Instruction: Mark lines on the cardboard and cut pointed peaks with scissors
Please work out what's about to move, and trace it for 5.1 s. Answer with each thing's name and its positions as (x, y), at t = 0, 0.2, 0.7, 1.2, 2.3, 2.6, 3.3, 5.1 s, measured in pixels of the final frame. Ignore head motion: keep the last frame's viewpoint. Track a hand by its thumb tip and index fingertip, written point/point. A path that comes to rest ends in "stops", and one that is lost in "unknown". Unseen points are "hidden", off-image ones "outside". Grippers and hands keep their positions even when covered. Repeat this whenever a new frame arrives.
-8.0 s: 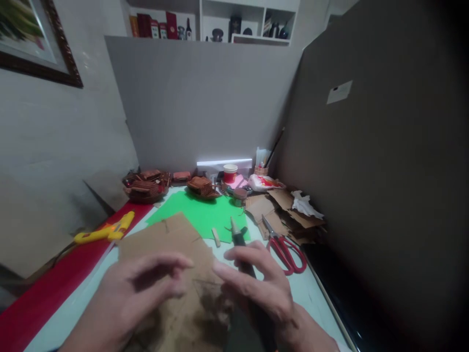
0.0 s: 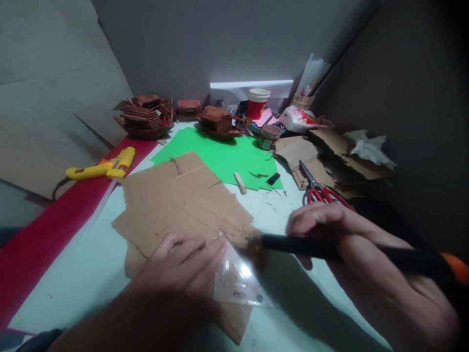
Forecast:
black marker with orange end: (359, 252) (288, 215) (279, 209) (278, 210) (306, 235) (328, 252) (374, 305) (288, 228)
clear plastic triangle ruler: (236, 281) (236, 279) (236, 278) (236, 278) (231, 270) (230, 269) (231, 269) (233, 273)
left hand: (219, 291)/(227, 249) (198, 266)/(226, 251) (202, 275)/(230, 253) (206, 276)/(229, 254) (208, 285)/(230, 254) (205, 287)/(226, 249) (197, 285)/(227, 251) (200, 286)/(229, 249)
right hand: (321, 232)/(299, 237) (252, 219)/(260, 216) (243, 216)/(254, 212) (242, 220)/(255, 216) (264, 235)/(272, 244) (275, 249)/(286, 259) (303, 284)/(311, 296) (253, 225)/(254, 231)

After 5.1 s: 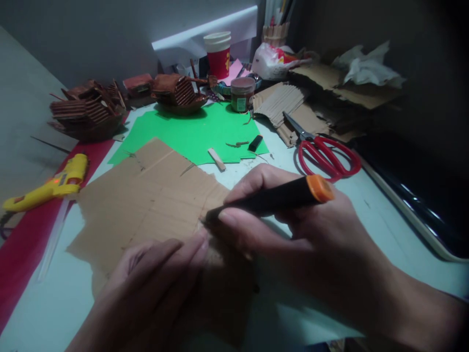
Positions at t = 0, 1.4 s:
black marker with orange end: (270, 201) (429, 317)
left hand: (187, 291)/(206, 245) (180, 299)/(205, 251)
right hand: (223, 210)/(226, 218) (338, 302)/(343, 307)

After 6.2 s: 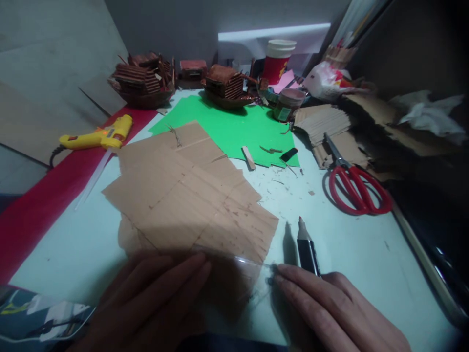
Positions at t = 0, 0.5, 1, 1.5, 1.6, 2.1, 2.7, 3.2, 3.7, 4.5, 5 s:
black marker with orange end: hidden hidden (355, 251) (275, 211) (272, 212) (264, 214) (271, 223) (288, 223) (278, 219) (371, 261) (423, 294)
clear plastic triangle ruler: hidden (238, 281) (234, 283) (230, 284) (232, 285) (231, 285) (227, 286) (231, 285) (227, 285) (224, 278) (217, 273)

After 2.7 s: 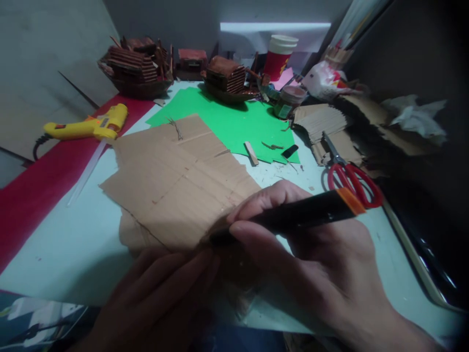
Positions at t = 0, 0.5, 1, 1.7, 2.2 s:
black marker with orange end: (289, 216) (307, 215) (294, 212) (382, 249) (425, 277)
clear plastic triangle ruler: (236, 280) (239, 278) (235, 278) (229, 272) (222, 267)
left hand: (188, 298)/(218, 263) (178, 298)/(215, 269) (185, 299)/(215, 266) (173, 305)/(214, 294) (179, 296)/(200, 257)
right hand: (233, 227)/(242, 229) (239, 224)/(251, 227) (232, 212)/(245, 223) (308, 251)/(313, 257) (341, 261)/(345, 273)

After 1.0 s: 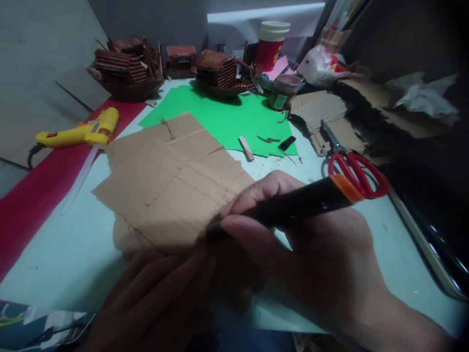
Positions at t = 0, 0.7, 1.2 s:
black marker with orange end: (286, 207) (384, 243) (434, 271)
clear plastic triangle ruler: (233, 278) (228, 271) (221, 267)
left hand: (183, 301)/(211, 267) (174, 307)/(211, 295) (179, 297)/(196, 258)
right hand: (221, 211)/(235, 222) (304, 248)/(309, 254) (340, 257)/(345, 269)

